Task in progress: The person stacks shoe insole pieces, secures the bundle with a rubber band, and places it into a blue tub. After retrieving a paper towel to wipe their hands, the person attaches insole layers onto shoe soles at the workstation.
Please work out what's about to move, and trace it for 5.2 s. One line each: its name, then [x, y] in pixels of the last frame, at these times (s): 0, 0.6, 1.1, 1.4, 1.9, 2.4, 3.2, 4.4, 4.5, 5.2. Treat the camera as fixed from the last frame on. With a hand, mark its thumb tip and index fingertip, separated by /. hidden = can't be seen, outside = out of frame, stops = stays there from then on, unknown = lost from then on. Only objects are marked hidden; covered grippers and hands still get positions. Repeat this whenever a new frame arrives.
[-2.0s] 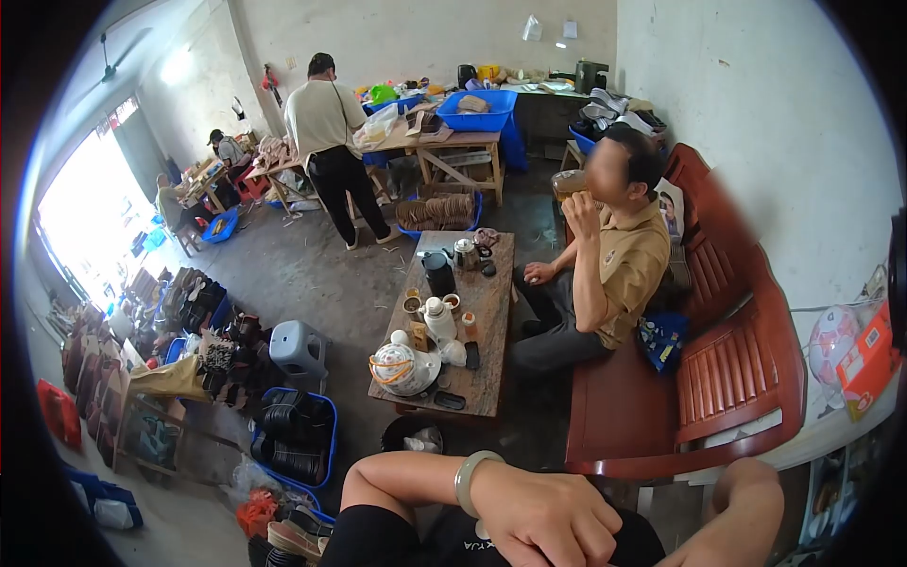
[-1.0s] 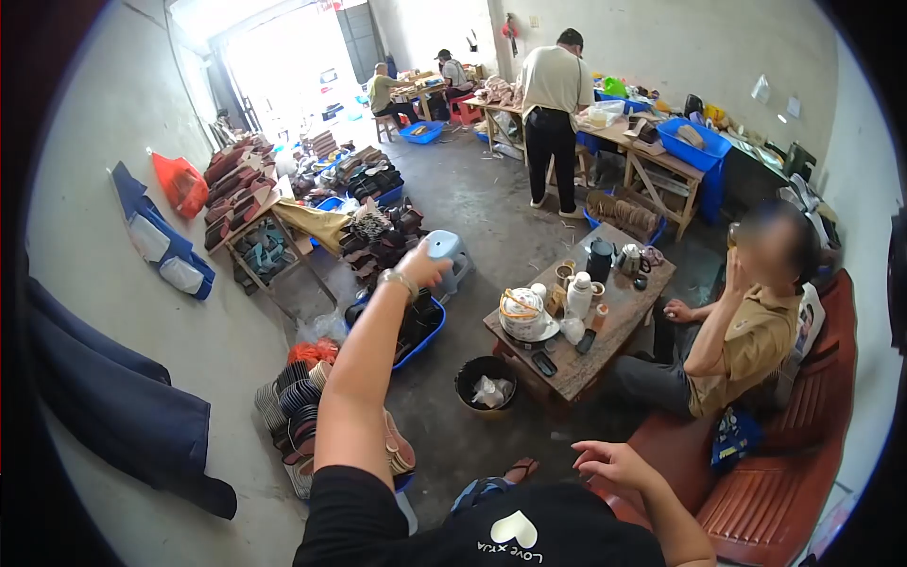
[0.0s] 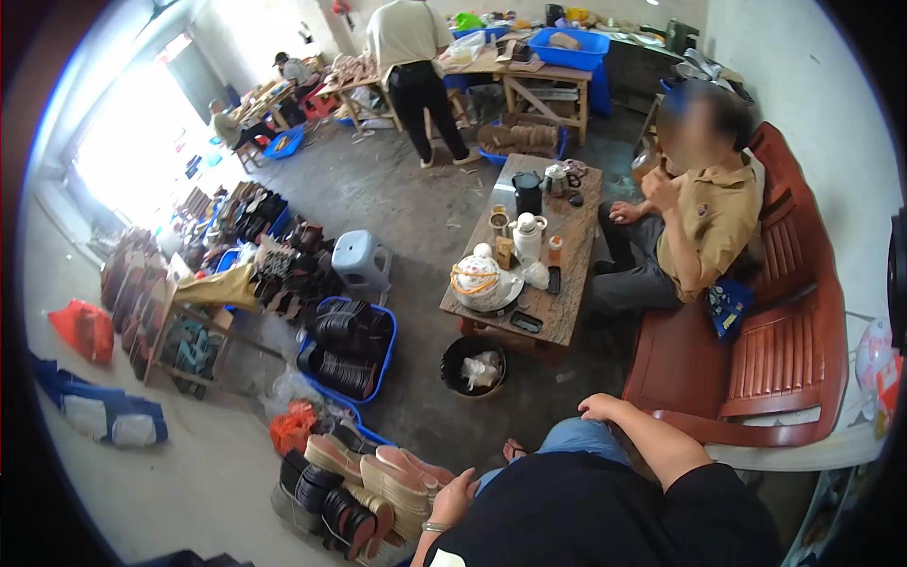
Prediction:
left hand: [480, 483]/[472, 470] [446, 401]/[438, 389] [382, 382]/[377, 386] [335, 349]/[335, 356] [313, 353]/[314, 361] [314, 291]/[314, 298] [333, 210]/[331, 217] [427, 125]/[429, 128] [443, 114]/[443, 117] [542, 66]/[545, 71]
right hand: [582, 422]/[579, 412] [570, 382]/[569, 376] [537, 370]/[538, 366] [466, 364]/[470, 362] [367, 290]/[368, 289] [384, 233]/[385, 235] [433, 180]/[435, 181] [490, 141]/[493, 145] [496, 138]/[499, 142] [558, 122]/[559, 125]

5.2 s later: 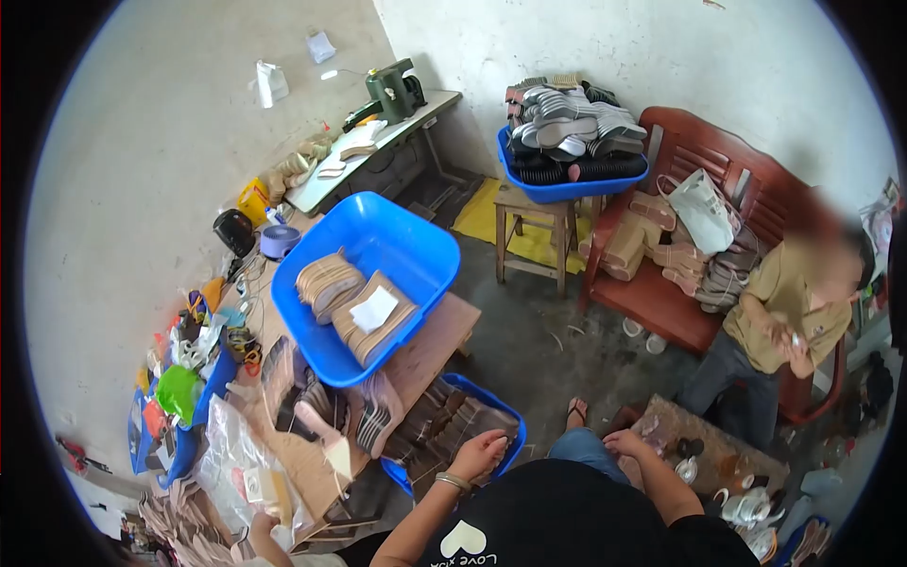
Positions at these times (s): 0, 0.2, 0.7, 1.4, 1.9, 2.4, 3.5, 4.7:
left hand: [503, 440]/[502, 433] [548, 373]/[543, 368] [527, 263]/[522, 261] [424, 233]/[421, 235] [422, 253]/[419, 260] [508, 263]/[512, 275] [564, 259]/[569, 262] [573, 260]/[577, 261]
right hand: [606, 446]/[603, 443] [633, 405]/[630, 402] [603, 298]/[600, 298] [464, 208]/[462, 211] [351, 224]/[343, 227] [381, 304]/[363, 315] stops

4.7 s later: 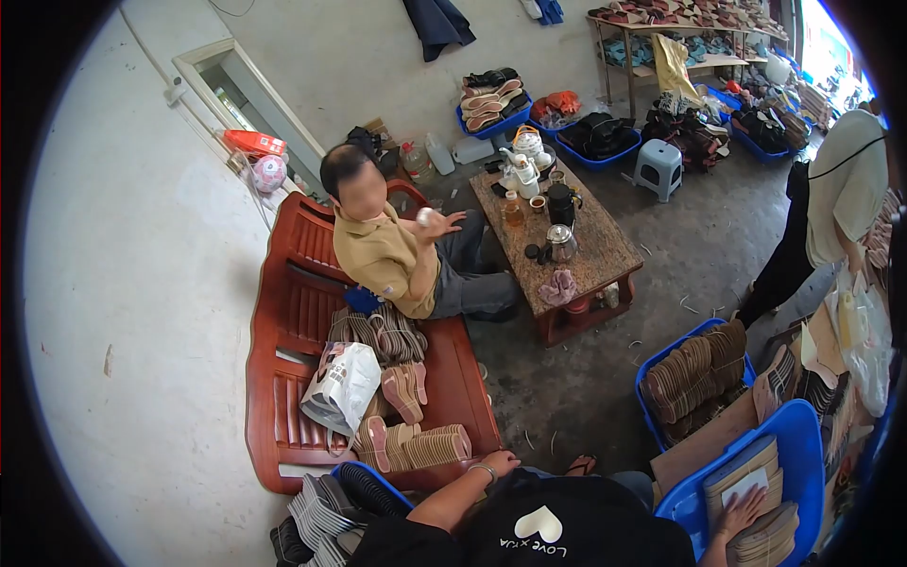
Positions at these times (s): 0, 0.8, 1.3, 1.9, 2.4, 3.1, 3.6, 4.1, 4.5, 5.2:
blue plastic tub with two tan insole bundles: [745, 493] [745, 493] [745, 493] [745, 493] [745, 493] [745, 493] [735, 526] [735, 525] [733, 531] [733, 533]
left hand: [520, 462]/[513, 461] [515, 465]/[509, 464] [516, 466]/[508, 468] [516, 464]/[509, 466] [534, 455]/[529, 453] [627, 428]/[626, 416] [680, 473]/[679, 473] [680, 492]/[676, 484] [672, 506]/[667, 498] [673, 508]/[668, 501]
right hand: [739, 494]/[759, 486] [738, 494]/[758, 486] [739, 494]/[758, 486] [739, 495]/[759, 487] [736, 498]/[758, 487] outside outside unknown

